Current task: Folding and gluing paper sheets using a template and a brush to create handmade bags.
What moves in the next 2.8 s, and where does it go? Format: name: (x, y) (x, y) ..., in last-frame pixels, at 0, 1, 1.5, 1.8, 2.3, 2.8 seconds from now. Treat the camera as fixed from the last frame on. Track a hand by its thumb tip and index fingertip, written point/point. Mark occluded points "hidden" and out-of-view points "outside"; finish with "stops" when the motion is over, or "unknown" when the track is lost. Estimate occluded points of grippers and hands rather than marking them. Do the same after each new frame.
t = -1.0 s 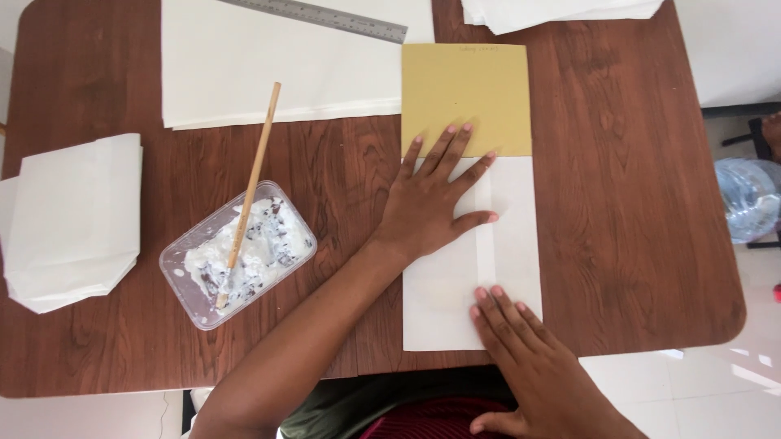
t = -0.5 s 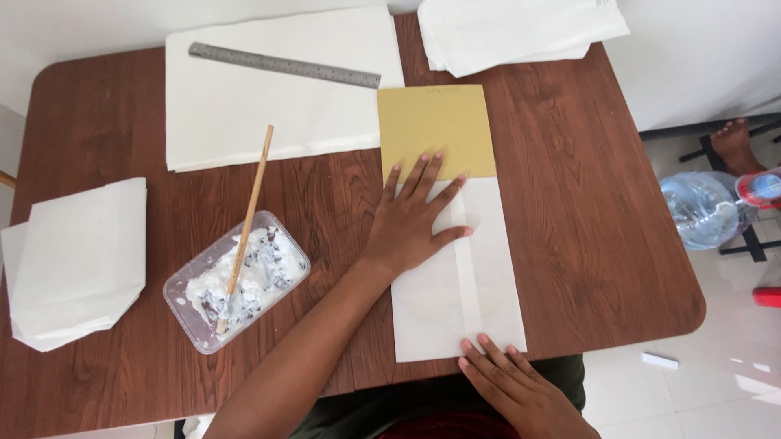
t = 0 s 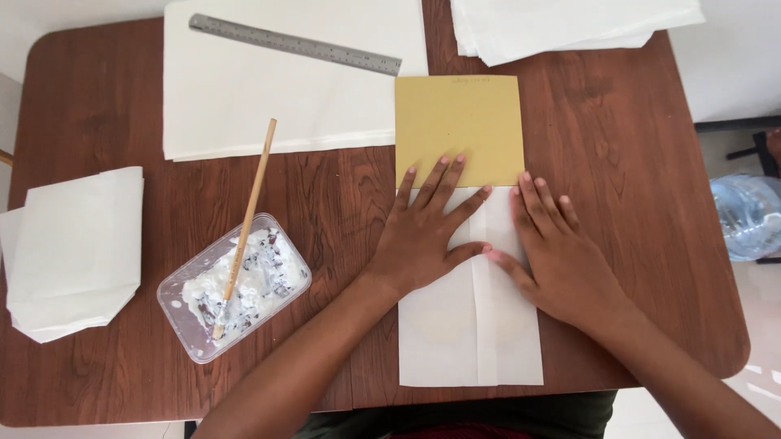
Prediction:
white paper sheet folded around a template: (470, 287) (470, 271) (472, 263) (471, 249) (471, 236) (473, 247)
left hand: (491, 247)/(490, 186) (489, 241)/(484, 176) (490, 234)/(468, 167) (451, 209)/(465, 163) stops
right hand: (492, 261)/(513, 194) (537, 362)/(522, 337) (511, 242)/(506, 218) (507, 249)/(503, 218) (520, 272)/(510, 231) (543, 305)/(495, 270)

